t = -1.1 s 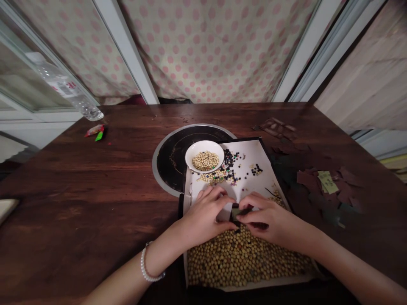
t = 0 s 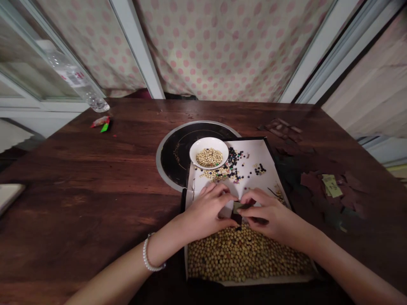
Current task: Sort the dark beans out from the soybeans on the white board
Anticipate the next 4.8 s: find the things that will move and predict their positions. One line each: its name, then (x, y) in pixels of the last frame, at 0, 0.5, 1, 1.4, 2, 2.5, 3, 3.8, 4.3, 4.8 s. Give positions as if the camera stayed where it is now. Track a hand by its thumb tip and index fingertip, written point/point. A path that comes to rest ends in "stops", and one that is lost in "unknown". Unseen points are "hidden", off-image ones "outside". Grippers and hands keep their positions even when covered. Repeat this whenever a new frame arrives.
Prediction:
olive green sandpaper piece: (241, 207) (243, 211) (244, 214) (243, 208) (242, 209) (242, 210) (243, 209) (246, 199) (238, 204) (238, 204)
small yellow bean: hidden hidden hidden hidden hidden hidden hidden (236, 211) (229, 186) (221, 161)
right hand: (250, 218)/(239, 222) (249, 219)/(241, 225) (250, 221)/(241, 226) (253, 218)/(242, 221) (251, 219)/(240, 221) (251, 220)/(240, 223) (251, 219)/(241, 221) (251, 208)/(242, 211) (241, 214)/(234, 219) (225, 162)/(221, 163)

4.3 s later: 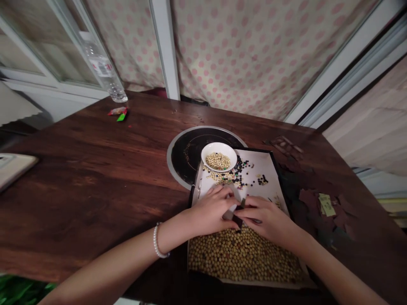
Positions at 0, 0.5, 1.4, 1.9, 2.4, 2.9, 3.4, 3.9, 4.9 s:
olive green sandpaper piece: (243, 202) (243, 202) (243, 202) (243, 202) (249, 202) (253, 203) (245, 214) stops
small yellow bean: (235, 188) (232, 164) hidden hidden hidden hidden hidden hidden hidden
left hand: (237, 230)/(242, 209) (236, 229)/(239, 208) (237, 224)/(239, 212) (237, 221)/(241, 210) (237, 222)/(240, 212) (236, 222)/(240, 210) (236, 222)/(241, 209) (237, 223)/(241, 208) (237, 226)/(243, 207)
right hand: (243, 216)/(235, 220) (236, 165)/(231, 166) (254, 222)/(253, 224) (246, 219)/(244, 219) (255, 210)/(252, 209) (258, 211)/(253, 205) (257, 223)/(241, 222) (256, 222)/(239, 222) (254, 221)/(239, 222)

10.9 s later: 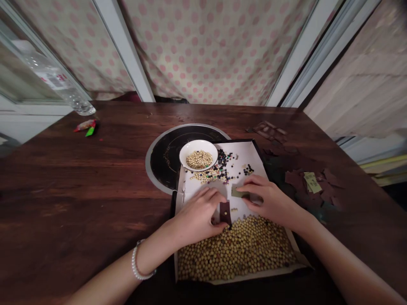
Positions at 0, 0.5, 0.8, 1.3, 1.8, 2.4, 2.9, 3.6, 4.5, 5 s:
olive green sandpaper piece: (240, 191) (237, 193) (235, 194) (233, 196) (233, 196) (233, 196) (236, 195) (236, 198) stops
small yellow bean: (225, 213) (217, 196) (212, 186) (203, 168) hidden hidden hidden hidden hidden hidden
right hand: (248, 197)/(236, 192) (231, 216)/(225, 221) (232, 212)/(229, 218) (208, 169)/(206, 173) (240, 217)/(234, 217) (232, 218)/(228, 220) (247, 203)/(239, 200) (244, 202)/(236, 198) (245, 208)/(239, 202) (246, 207)/(239, 203)

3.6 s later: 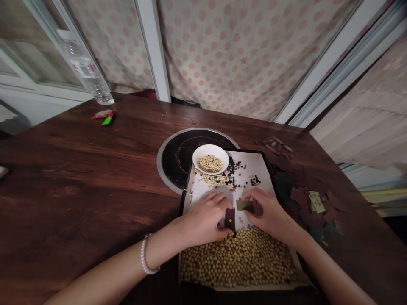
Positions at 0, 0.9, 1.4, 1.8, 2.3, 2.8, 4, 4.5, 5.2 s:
olive green sandpaper piece: (244, 205) (243, 208) (243, 207) (233, 221) stops
right hand: (250, 210)/(244, 205) (251, 216)/(246, 209) (252, 215)/(246, 210) (247, 230)/(237, 228) (243, 227)/(228, 227) stops

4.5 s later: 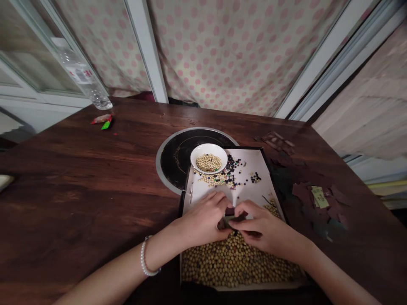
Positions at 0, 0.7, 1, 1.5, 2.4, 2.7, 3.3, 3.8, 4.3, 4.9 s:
olive green sandpaper piece: (232, 220) (233, 219) (234, 216) (236, 212) hidden hidden hidden (245, 196) stops
small yellow bean: (230, 219) (230, 219) (230, 219) (230, 219) (230, 219) (230, 219) (223, 187) (218, 161) hidden hidden
right hand: (243, 227)/(229, 226) (245, 225)/(231, 225) (244, 224)/(229, 225) (247, 223)/(231, 222) (238, 215)/(235, 223) (236, 221)/(231, 226) (230, 211)/(229, 218) (221, 163)/(217, 163) (242, 231)/(239, 230) (240, 222)/(241, 225)

